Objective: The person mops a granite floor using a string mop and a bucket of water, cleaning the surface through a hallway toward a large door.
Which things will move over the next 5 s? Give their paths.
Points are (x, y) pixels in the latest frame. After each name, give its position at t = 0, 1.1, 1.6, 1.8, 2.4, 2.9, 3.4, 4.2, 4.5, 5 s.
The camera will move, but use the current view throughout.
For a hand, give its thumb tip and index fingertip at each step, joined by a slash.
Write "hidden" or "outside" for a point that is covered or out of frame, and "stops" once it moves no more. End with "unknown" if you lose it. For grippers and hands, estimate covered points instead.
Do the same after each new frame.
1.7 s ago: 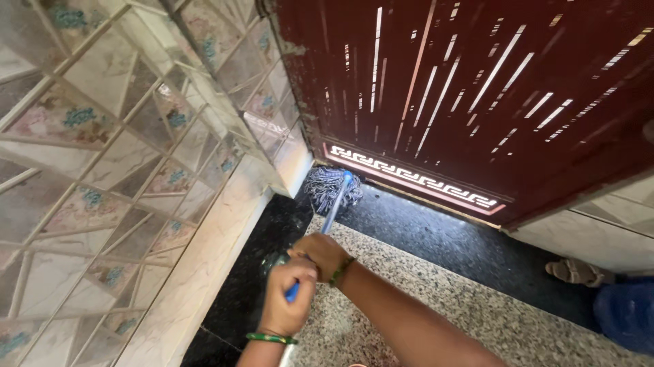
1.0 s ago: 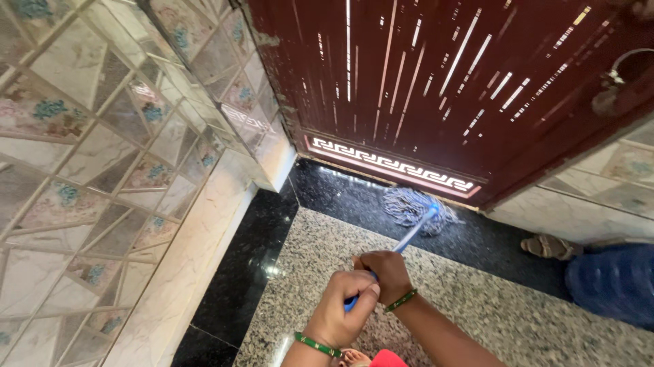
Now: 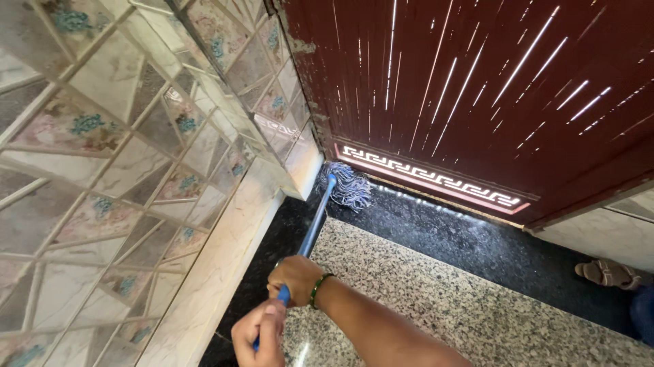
string mop with blue handle: (315, 226) outside outside (492, 329) (387, 200) (480, 224) (482, 218) (374, 165) (427, 177) outside
left hand: (272, 307)/(284, 319) outside outside outside (420, 251)/(429, 234) (573, 282)/(550, 274) (566, 265)/(539, 251) (389, 202)/(392, 188) (444, 214)/(444, 200) outside
right hand: (275, 300)/(282, 294) outside outside outside (452, 265)/(442, 242) outside/(653, 287) outside/(646, 264) (432, 204)/(430, 203) (528, 209)/(521, 203) outside

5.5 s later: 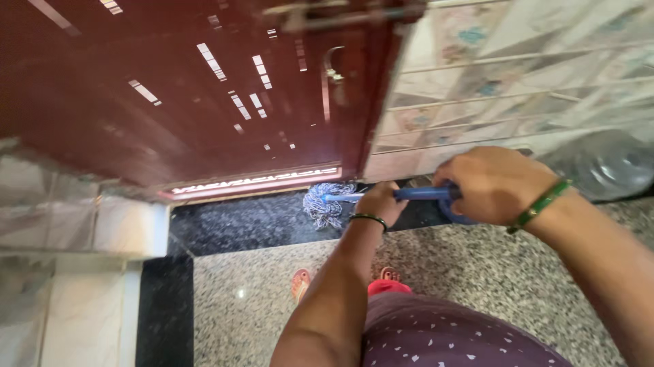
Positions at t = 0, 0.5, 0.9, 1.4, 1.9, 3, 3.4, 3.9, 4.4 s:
string mop with blue handle: (356, 198) (253, 240) (165, 283) (133, 318) (193, 296) (304, 219) (176, 265) (267, 236) (364, 200)
left hand: (408, 199)/(398, 196) (269, 242)/(261, 231) (229, 276)/(225, 270) (189, 316)/(185, 314) (258, 283)/(247, 284) (313, 223)/(304, 211) (236, 270)/(228, 258) (333, 236)/(311, 224) (426, 211)/(411, 211)
right hand: (461, 210)/(444, 192) (282, 256)/(265, 247) (251, 303)/(235, 295) outside/(198, 357) (262, 309)/(263, 302) (343, 218)/(339, 221) (238, 309)/(225, 285) (356, 250)/(340, 239) (489, 220)/(478, 191)

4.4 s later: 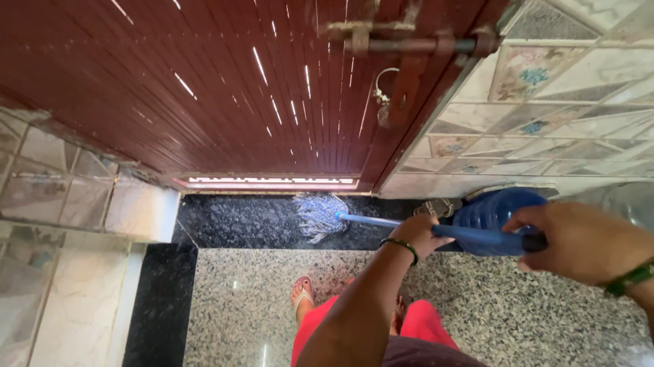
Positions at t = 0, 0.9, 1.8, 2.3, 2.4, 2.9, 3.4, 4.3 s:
string mop with blue handle: (391, 223) (239, 229) (441, 211) (414, 229) (389, 232) (228, 302) (263, 335) (386, 304)
left hand: (452, 240)/(435, 238) (250, 238)/(246, 229) (509, 236)/(487, 226) (473, 248)/(459, 243) (448, 247)/(437, 242) (285, 290)/(282, 282) (320, 312)/(310, 307) (439, 294)/(426, 288)
right hand: (526, 267)/(515, 234) (269, 250)/(263, 239) (597, 253)/(584, 229) (558, 284)/(538, 244) (524, 284)/(505, 244) (321, 345)/(303, 334) (376, 356)/(362, 347) (530, 366)/(508, 326)

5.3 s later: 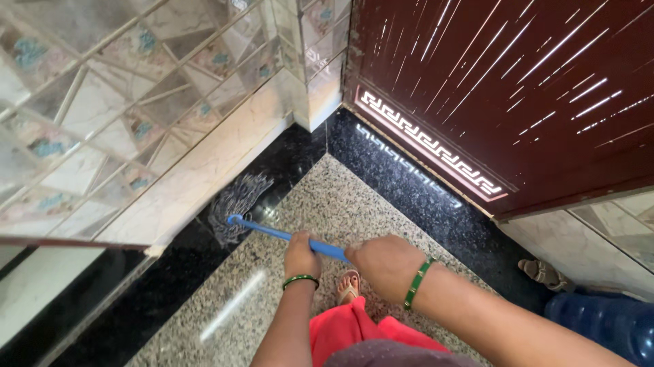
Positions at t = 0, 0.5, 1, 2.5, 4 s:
string mop with blue handle: (282, 234) (369, 229) (483, 205) (342, 279) (548, 207)
left hand: (314, 244)/(315, 241) (405, 241)/(396, 235) (513, 241)/(502, 234) (381, 269)/(368, 276) (470, 216)/(463, 208)
right hand: (374, 268)/(352, 253) (499, 254)/(478, 244) (636, 256)/(632, 252) (460, 279)/(444, 274) (510, 136)/(532, 156)

